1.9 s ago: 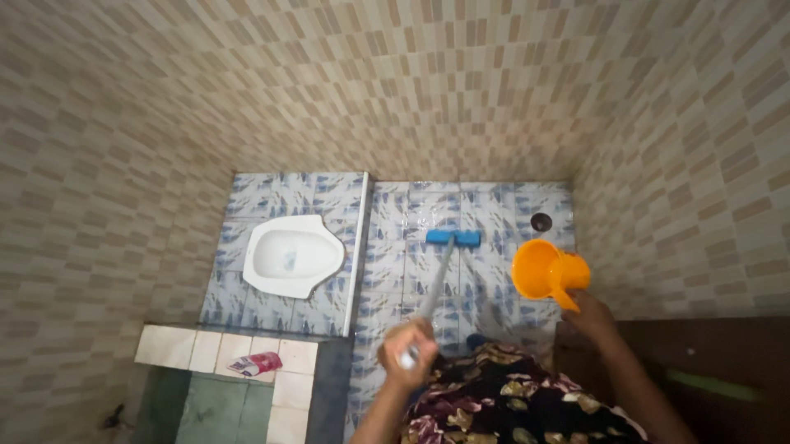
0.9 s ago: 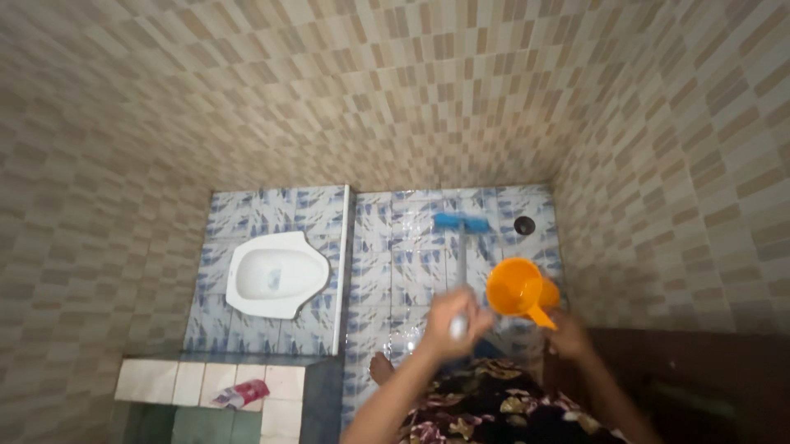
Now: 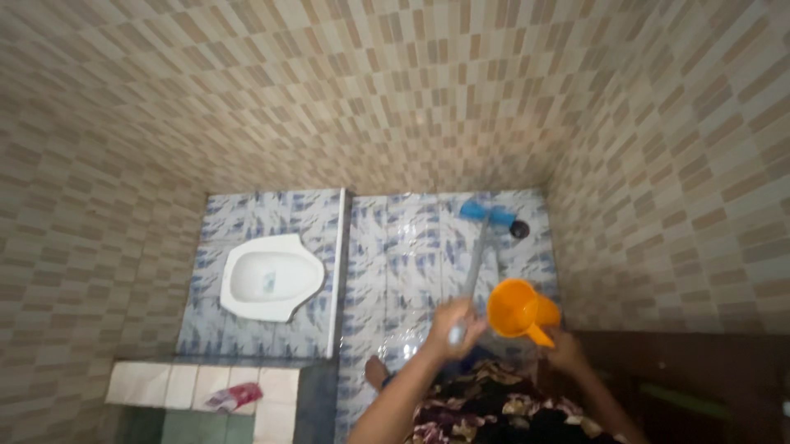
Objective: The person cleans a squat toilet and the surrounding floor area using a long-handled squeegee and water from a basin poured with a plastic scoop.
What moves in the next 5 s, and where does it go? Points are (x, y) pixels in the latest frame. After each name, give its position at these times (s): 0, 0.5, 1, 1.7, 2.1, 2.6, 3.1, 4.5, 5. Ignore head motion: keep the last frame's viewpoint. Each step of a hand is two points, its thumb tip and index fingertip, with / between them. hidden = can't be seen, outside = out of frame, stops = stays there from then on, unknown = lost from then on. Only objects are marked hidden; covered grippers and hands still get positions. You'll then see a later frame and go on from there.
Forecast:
long-handled blue floor squeegee: (475, 261) (452, 302) (437, 278) (363, 330) (331, 302) (323, 389) outside hidden hidden
orange plastic water scoop: (522, 310) (528, 310) (516, 305) (480, 309) (458, 320) (444, 317) (386, 338) (203, 425) (222, 415)
left hand: (487, 321)/(469, 323) (474, 370)/(454, 382) (466, 336)/(443, 346) (418, 392)/(391, 406) (358, 340)/(348, 356) outside outside unknown
right hand: (534, 343)/(536, 320) (542, 343)/(544, 320) (536, 338)/(534, 320) (505, 338)/(499, 317) (487, 344)/(479, 322) (469, 335)/(468, 318) (414, 346)/(405, 331) (227, 431)/(231, 425) (238, 421)/(238, 414)

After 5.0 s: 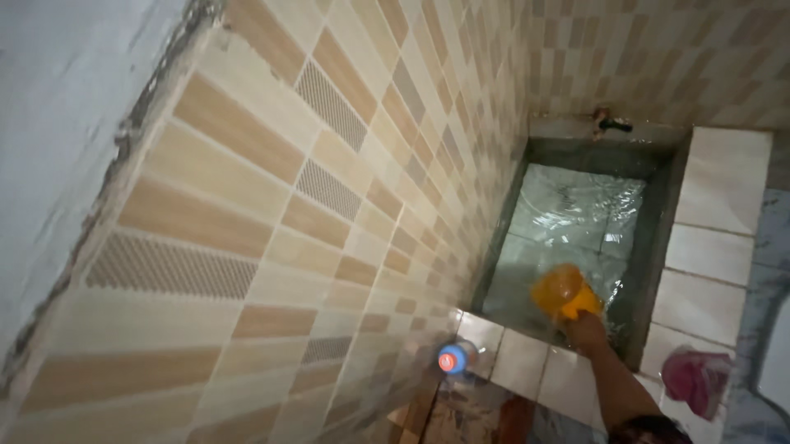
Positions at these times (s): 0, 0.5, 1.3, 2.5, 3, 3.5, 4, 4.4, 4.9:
orange plastic water scoop: (565, 294) (526, 318) outside outside outside outside outside outside outside
right hand: (558, 319)/(563, 312) (550, 392)/(548, 370) outside outside outside outside outside outside outside

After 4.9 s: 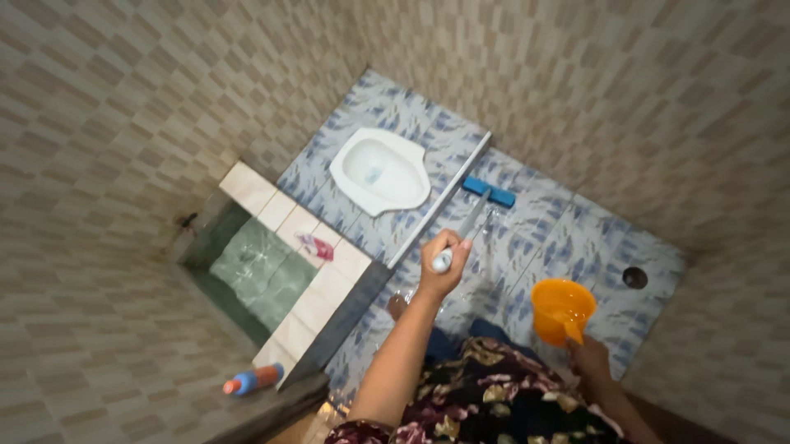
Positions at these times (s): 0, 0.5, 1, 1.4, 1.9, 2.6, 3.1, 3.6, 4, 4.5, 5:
long-handled blue floor squeegee: (472, 218) (469, 249) (482, 264) (565, 220) (566, 227) (583, 241) (570, 274) (584, 272) (632, 260) (598, 244) (532, 256)
orange plastic water scoop: (563, 311) (569, 299) (572, 311) (593, 321) (618, 328) (623, 342) (630, 344) (629, 340) (616, 337) (603, 330) (593, 317)
left hand: (466, 245)/(454, 256) (435, 277)/(427, 287) (444, 279)/(437, 287) (537, 256)/(522, 263) (537, 260)/(525, 268) (553, 258)/(542, 264) (530, 296)/(517, 302) (556, 300)/(536, 304) (601, 299)/(582, 299) (568, 288)/(558, 291) (515, 305)/(509, 309)
right hand: (565, 332)/(563, 338) (568, 336)/(567, 330) (572, 349)/(572, 348) (588, 361)/(589, 356) (609, 369)/(606, 370) (613, 378)/(613, 374) (620, 382)/(622, 376) (618, 383)/(621, 377) (614, 382)/(613, 379) (604, 370)/(605, 374) (600, 363)/(599, 360)

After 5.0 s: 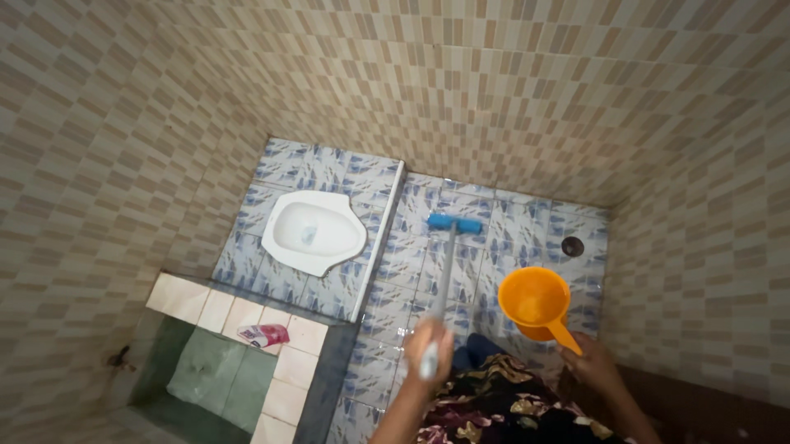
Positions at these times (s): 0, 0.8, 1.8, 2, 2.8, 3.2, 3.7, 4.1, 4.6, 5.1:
long-handled blue floor squeegee: (446, 276) (427, 238) (380, 305) (373, 304) (346, 325) (327, 337) (384, 252) (364, 282) (381, 302) (443, 272)
orange plastic water scoop: (536, 303) (532, 309) (493, 313) (483, 320) (466, 306) (472, 284) (510, 354) (515, 330) (512, 334) (543, 323)
left hand: (447, 329)/(444, 334) (432, 269)/(425, 281) (371, 348)/(367, 358) (358, 353)/(358, 359) (335, 374)/(330, 382) (300, 393)/(294, 407) (374, 298)/(367, 306) (337, 304)/(340, 313) (358, 338)/(357, 343) (436, 311)/(426, 314)
right hand: (557, 345)/(556, 341) (554, 349)/(555, 344) (515, 358)/(516, 346) (504, 367)/(507, 354) (468, 327)/(481, 322) (484, 319)/(486, 320) (515, 383)/(516, 380) (521, 374)/(522, 369) (523, 381)/(525, 370) (553, 374)/(549, 372)

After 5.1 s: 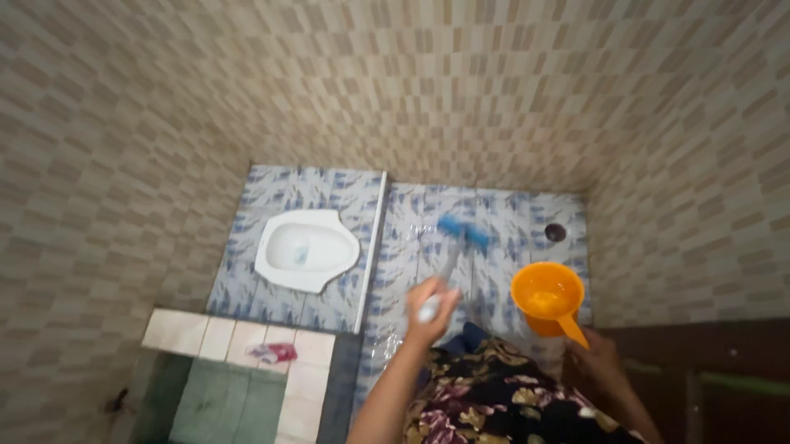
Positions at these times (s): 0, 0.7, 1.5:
long-handled blue floor squeegee: (451, 260) (478, 272) (513, 270)
orange plastic water scoop: (548, 297) (566, 310) (568, 318)
left hand: (451, 297)/(441, 303) (460, 302)/(450, 313) (485, 309)/(472, 316)
right hand: (566, 343)/(562, 342) (580, 339)/(583, 341) (580, 351)/(581, 340)

